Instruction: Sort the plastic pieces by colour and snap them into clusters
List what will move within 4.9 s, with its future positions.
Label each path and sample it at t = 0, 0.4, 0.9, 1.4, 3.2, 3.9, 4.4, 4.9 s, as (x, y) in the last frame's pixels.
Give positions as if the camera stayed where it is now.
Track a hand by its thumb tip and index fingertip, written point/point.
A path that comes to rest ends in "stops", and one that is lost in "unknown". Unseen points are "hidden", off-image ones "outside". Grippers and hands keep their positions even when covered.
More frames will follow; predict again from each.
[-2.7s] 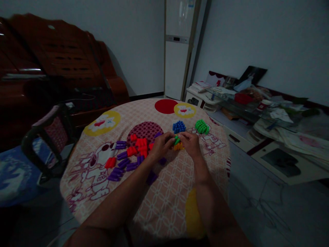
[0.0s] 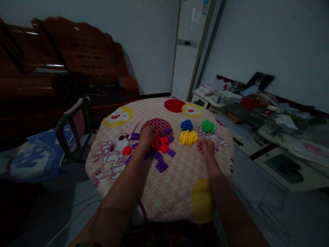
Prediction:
red plastic piece: hidden (172, 135) (195, 140) (217, 136) (215, 139) stops
red plastic piece: hidden hidden (165, 148) (165, 148) (165, 148) (165, 148) (165, 148) (173, 143)
left hand: (157, 134)/(157, 129) (171, 132)/(171, 131) (190, 142)/(188, 140) (160, 131)/(162, 130) (179, 137)/(177, 137) (171, 132)/(169, 132) (164, 147)/(164, 145) (172, 146)/(172, 143)
right hand: (201, 137)/(199, 143) (196, 140)/(197, 147) (196, 143)/(197, 143) (217, 138)/(215, 136) unknown

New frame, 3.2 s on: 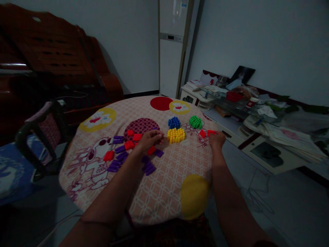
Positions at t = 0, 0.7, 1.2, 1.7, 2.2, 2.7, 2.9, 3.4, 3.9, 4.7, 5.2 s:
red plastic piece: (203, 134) (203, 134) (203, 134) (203, 134) (197, 134) (194, 138) stops
red plastic piece: (151, 150) (151, 150) (151, 150) (159, 143) (172, 147) (175, 144) (174, 144) (175, 148) (210, 134) (207, 136) (207, 136)
left hand: (164, 136)/(163, 136) (156, 132)/(154, 132) (151, 148)/(151, 146) (158, 146)/(158, 143) (171, 148)/(171, 144) (175, 145)/(173, 141) (176, 147)/(174, 141) (176, 146)/(177, 142) (174, 142)/(174, 141) (170, 143)/(171, 142) (140, 142)/(139, 142)

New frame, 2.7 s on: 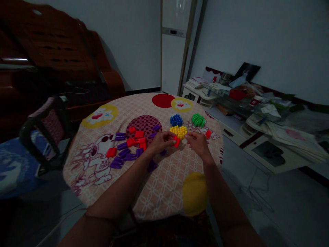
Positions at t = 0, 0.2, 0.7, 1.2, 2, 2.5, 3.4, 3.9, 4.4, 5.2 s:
red plastic piece: (177, 142) (177, 142) (177, 145) (213, 132) (209, 134) (209, 134) (209, 134) (209, 134) hidden hidden
red plastic piece: (141, 141) (141, 141) (141, 141) (141, 141) (141, 141) (140, 142) (173, 149) (177, 142) (193, 139) (211, 134)
left hand: (177, 143)/(175, 138) (178, 144)/(176, 139) (178, 143)/(179, 139) (176, 140)/(176, 138) (172, 141)/(173, 139) (142, 140)/(141, 139) (174, 146)/(173, 142) (176, 145)/(175, 143) (176, 144)/(176, 143) (174, 146)/(176, 145)
right hand: (186, 136)/(184, 136) (177, 143)/(177, 143) (180, 147)/(177, 144) (216, 131)/(215, 133) (214, 132)/(213, 135) (219, 131)/(216, 135) (174, 143)/(171, 143) (179, 143)/(177, 140) unknown

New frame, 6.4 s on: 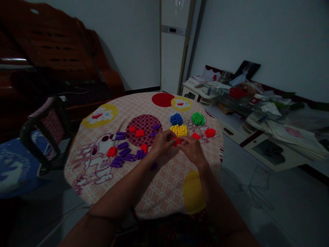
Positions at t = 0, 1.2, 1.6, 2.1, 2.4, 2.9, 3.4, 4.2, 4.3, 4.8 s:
red plastic piece: (196, 136) (196, 136) (196, 136) (195, 135) (199, 132) (205, 134) hidden hidden hidden hidden
red plastic piece: (178, 141) (210, 133) (210, 133) hidden hidden hidden hidden hidden hidden hidden
red plastic piece: (140, 133) (140, 133) (140, 133) (140, 133) (140, 133) (140, 133) (142, 133) (175, 138) (176, 139) (208, 123)
left hand: (175, 141)/(176, 139) (174, 140)/(175, 139) (174, 140)/(175, 139) (174, 139)/(175, 139) (174, 139)/(174, 139) (172, 139)/(173, 139) (144, 135)/(141, 135) (178, 142)/(177, 140) (179, 142)/(178, 140) (164, 131)/(166, 130)
right hand: (177, 144)/(176, 140) (212, 136)/(215, 134) (211, 136)/(214, 133) (196, 137)/(195, 138) (200, 133)/(202, 136) (207, 133)/(208, 133) (200, 134)/(200, 135) (180, 139)/(178, 138) (180, 139)/(179, 139) (212, 122)/(210, 122)

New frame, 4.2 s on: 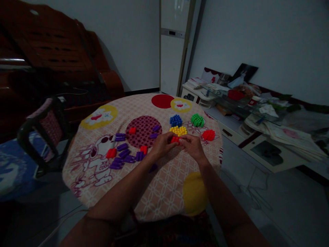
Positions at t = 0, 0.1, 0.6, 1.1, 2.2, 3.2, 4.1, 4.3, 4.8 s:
red plastic piece: (175, 139) (176, 140) (207, 125) (208, 129) hidden hidden hidden hidden hidden
red plastic piece: (111, 153) (111, 153) (111, 153) (111, 153) (169, 144) (205, 133) hidden hidden hidden
red plastic piece: (144, 149) (144, 149) (144, 149) (144, 149) (144, 149) (144, 149) (148, 145) (164, 146) (172, 146)
left hand: (178, 143)/(177, 141) (179, 143)/(178, 141) (164, 133)/(166, 131) (141, 124)/(142, 122) (168, 142)/(166, 141) (176, 151)/(180, 150) (150, 149)/(149, 149) (164, 142)/(163, 141) (171, 145)/(168, 142)
right hand: (180, 140)/(178, 140) (180, 140)/(179, 140) (211, 123)/(209, 123) (210, 128)/(208, 130) (177, 147)/(174, 144) (203, 135)/(203, 135) (173, 151)/(172, 153) (169, 153)/(168, 152) (173, 149)/(172, 148)

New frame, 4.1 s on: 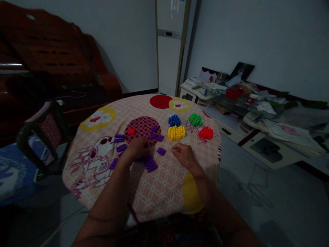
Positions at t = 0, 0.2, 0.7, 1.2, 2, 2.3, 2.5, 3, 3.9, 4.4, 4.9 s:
red plastic piece: (147, 145) (163, 146) (170, 145) (172, 146) (207, 134) (207, 136) hidden hidden hidden hidden hidden
red plastic piece: (131, 131) (131, 131) (131, 131) (131, 131) (131, 131) (131, 131) (136, 131) (148, 131) (201, 127) (200, 128) hidden
left hand: (149, 149)/(148, 149) (163, 142)/(161, 141) (170, 144)/(167, 141) (173, 146)/(169, 144) (171, 145)/(170, 143) (164, 140)/(164, 139) (146, 130)/(145, 128) (153, 134)/(153, 132) (173, 141)/(174, 138) (168, 138)/(169, 136) (159, 133)/(160, 131)
right hand: (172, 150)/(171, 152) (168, 152)/(167, 151) (172, 148)/(171, 147) (175, 146)/(173, 147) (211, 138)/(209, 138) (211, 137)/(210, 137) (211, 136)/(210, 134) (187, 142)/(184, 141) (203, 125)/(201, 126) (202, 126)/(199, 126) (192, 132)/(189, 133)

